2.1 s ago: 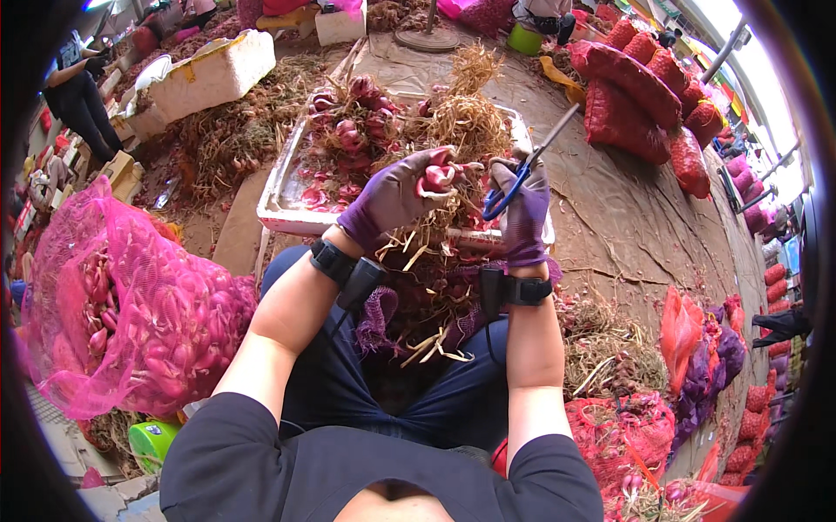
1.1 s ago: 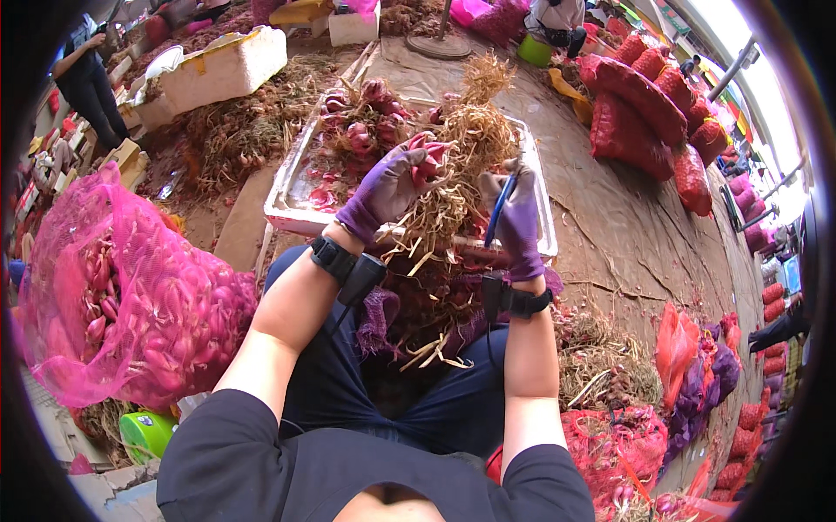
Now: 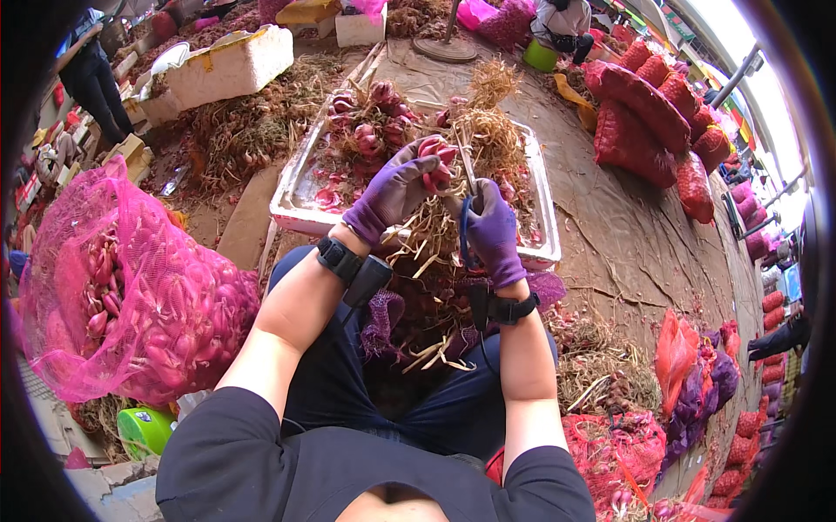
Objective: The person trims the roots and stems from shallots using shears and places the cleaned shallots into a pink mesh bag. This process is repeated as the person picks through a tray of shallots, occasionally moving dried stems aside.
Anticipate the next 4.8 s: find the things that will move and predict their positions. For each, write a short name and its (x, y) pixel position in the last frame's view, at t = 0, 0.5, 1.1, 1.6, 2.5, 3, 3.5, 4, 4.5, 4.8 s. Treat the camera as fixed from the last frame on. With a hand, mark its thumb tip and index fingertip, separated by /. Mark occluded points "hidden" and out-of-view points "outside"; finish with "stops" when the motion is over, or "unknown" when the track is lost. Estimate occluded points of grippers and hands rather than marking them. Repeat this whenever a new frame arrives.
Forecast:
blue-handled shears: (470, 197) (478, 202) (446, 205) (444, 205) (470, 195) (507, 183) (502, 191) (459, 191) (464, 197) (457, 203)
cluster of red shallots: (436, 162) (427, 159) (416, 154) (414, 155) (418, 137) (462, 174) (459, 179) (416, 152) (413, 152) (408, 151)
left hand: (435, 158)/(442, 142) (416, 144)/(438, 145) (398, 137)/(415, 142) (400, 140)/(415, 142) (427, 149)/(406, 115) (465, 189)/(465, 146) (471, 215)/(474, 152) (432, 170)/(431, 132) (426, 173)/(431, 141) (417, 166)/(421, 142)
right hand: (450, 199)/(474, 196) (456, 196)/(466, 190) (421, 217)/(446, 210) (416, 214)/(445, 206) (448, 202)/(477, 199) (472, 186)/(486, 168) (475, 185)/(471, 175) (443, 208)/(472, 182) (454, 211)/(472, 199) (445, 215)/(464, 205)

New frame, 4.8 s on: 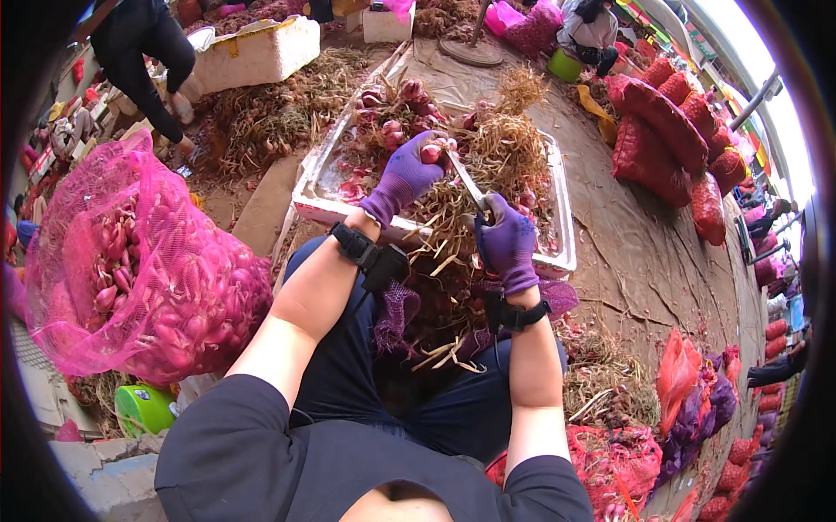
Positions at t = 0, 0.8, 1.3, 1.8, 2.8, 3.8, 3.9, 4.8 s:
blue-handled shears: (481, 206) (480, 204) (506, 190) (525, 192) (523, 199) (580, 211) (570, 207) (544, 185)
cluster of red shallots: (436, 151) (446, 156) (466, 198) (502, 190) (485, 187) (535, 180) (527, 179) (488, 176)
left hand: (445, 167)/(450, 143) (449, 159)/(456, 135) (470, 208)/(481, 179) (483, 208)/(496, 182) (485, 197)/(489, 184) (478, 172)/(472, 174) (482, 178)/(478, 191) (489, 180)/(499, 172)
right hand: (468, 217)/(488, 210) (462, 215)/(487, 209) (489, 178)/(474, 187) (500, 180)/(518, 180) (508, 180)/(514, 182) (559, 192)/(557, 190) (548, 189)/(556, 190) (512, 192)/(534, 169)

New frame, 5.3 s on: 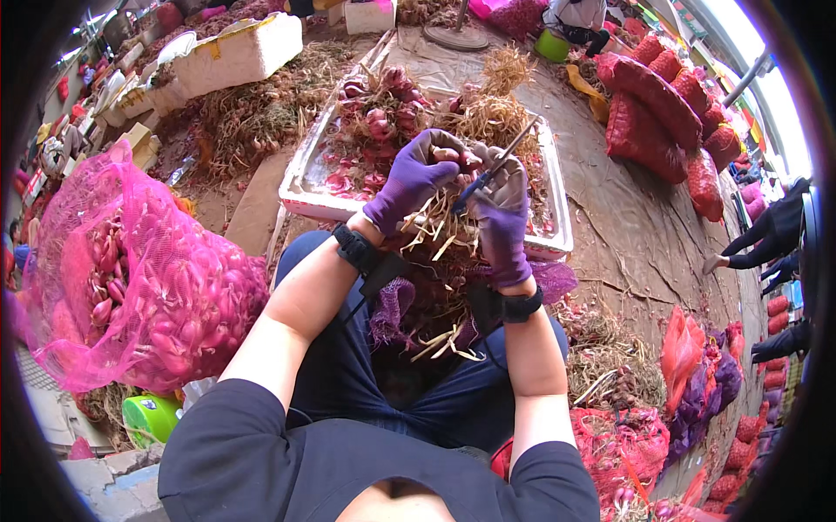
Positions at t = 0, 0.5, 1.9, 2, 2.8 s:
cluster of red shallots: (460, 161) (468, 170) (472, 178) (472, 178) (460, 183)
left hand: (457, 169)/(463, 149) (467, 178)/(473, 167) (457, 178)/(462, 166) (456, 181)/(461, 169) (457, 170)/(443, 166)
right hand: (468, 184)/(492, 150) (477, 176)/(501, 154) (480, 187)/(496, 166) (481, 187)/(495, 168) (468, 186)/(483, 170)

